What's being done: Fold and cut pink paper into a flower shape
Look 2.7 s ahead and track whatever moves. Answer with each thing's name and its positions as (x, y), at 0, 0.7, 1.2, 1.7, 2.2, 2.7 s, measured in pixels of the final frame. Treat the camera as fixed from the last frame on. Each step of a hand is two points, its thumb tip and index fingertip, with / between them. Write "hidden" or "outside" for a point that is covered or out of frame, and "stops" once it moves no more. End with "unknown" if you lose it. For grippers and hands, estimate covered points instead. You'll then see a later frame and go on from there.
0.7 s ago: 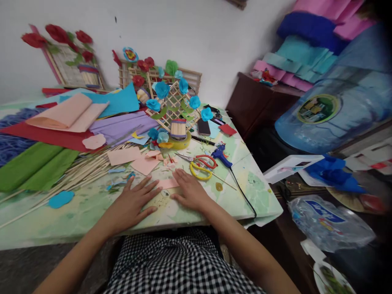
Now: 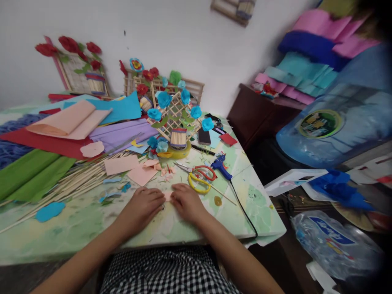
left hand: (162, 204)/(167, 201) (157, 199)/(167, 197) (160, 199)/(167, 199) (163, 196)/(170, 199) stops

